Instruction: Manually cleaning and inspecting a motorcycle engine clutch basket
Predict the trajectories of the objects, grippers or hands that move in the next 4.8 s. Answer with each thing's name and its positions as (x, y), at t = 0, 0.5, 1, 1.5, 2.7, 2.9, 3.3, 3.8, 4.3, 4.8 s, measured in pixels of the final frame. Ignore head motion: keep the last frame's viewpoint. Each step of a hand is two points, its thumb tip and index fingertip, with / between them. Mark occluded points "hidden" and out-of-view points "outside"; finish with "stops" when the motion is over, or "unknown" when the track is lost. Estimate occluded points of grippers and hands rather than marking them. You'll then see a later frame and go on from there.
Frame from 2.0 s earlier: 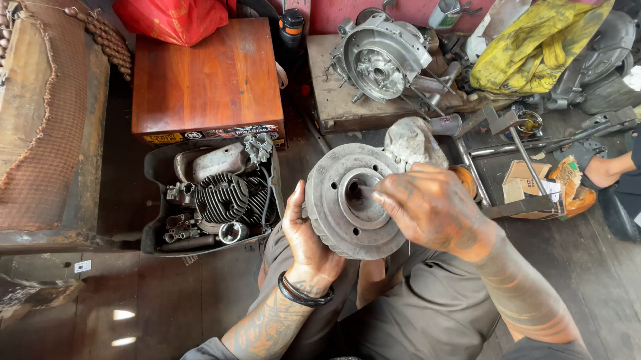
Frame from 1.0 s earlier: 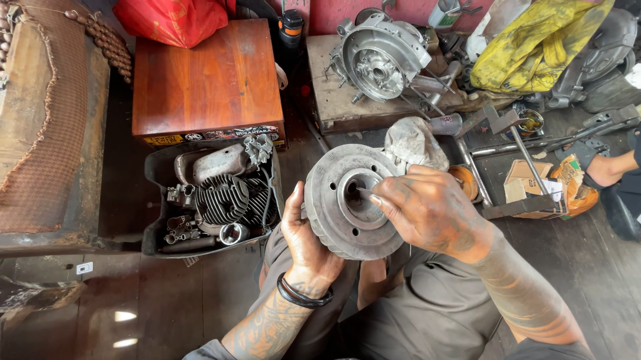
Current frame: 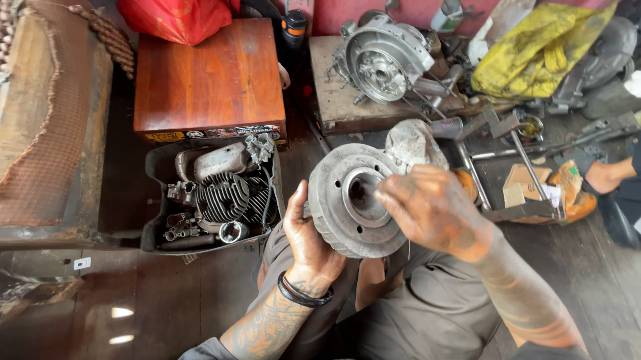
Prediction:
right hand: (381, 192)/(381, 192) (380, 188)/(377, 185) (379, 188)/(380, 185) (387, 179)/(388, 178) (381, 193)/(382, 192) (386, 183)/(388, 181) (384, 191)/(386, 189) (383, 191)/(383, 189) stops

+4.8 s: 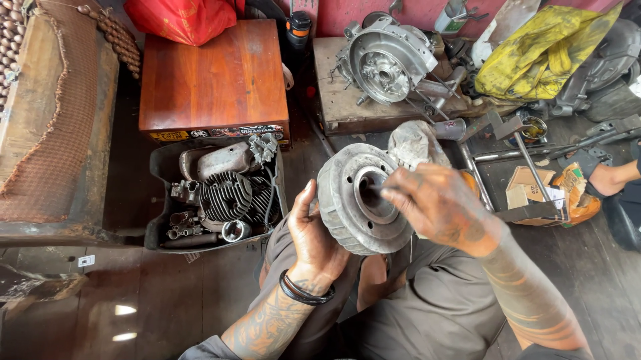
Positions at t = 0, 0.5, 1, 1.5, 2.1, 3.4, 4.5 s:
right hand: (386, 191)/(384, 187) (390, 183)/(391, 178) (395, 180)/(397, 176) (393, 187)/(392, 183) (401, 180)/(401, 176) (390, 191)/(387, 190) (388, 195)/(381, 186)

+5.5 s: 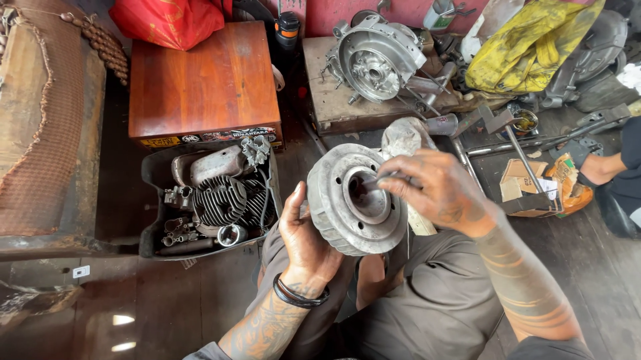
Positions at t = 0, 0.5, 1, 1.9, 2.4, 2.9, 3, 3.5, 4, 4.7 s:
right hand: (383, 181)/(376, 173) (372, 195)/(364, 182) (382, 182)/(372, 174) (378, 186)/(369, 178) (377, 190)/(371, 184) (381, 183)/(373, 177) (381, 187)/(374, 179) (381, 183)/(377, 182) (383, 178)/(381, 177) (384, 180)/(381, 177)

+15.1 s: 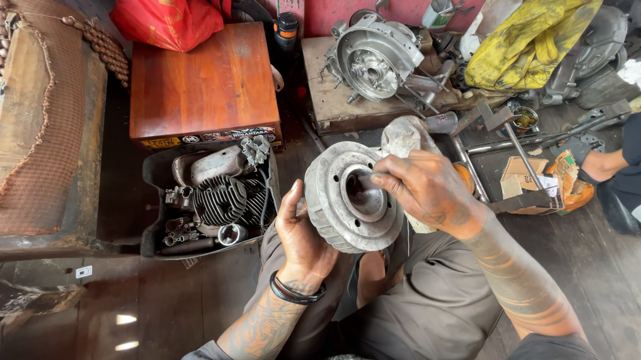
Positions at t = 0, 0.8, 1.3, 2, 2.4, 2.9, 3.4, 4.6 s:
right hand: (379, 177)/(373, 174) (377, 180)/(371, 181) (376, 186)/(370, 186) (378, 178)/(374, 176) (375, 185)/(372, 185) (375, 184)/(370, 183) (375, 187)/(368, 184) (381, 182)/(387, 177)

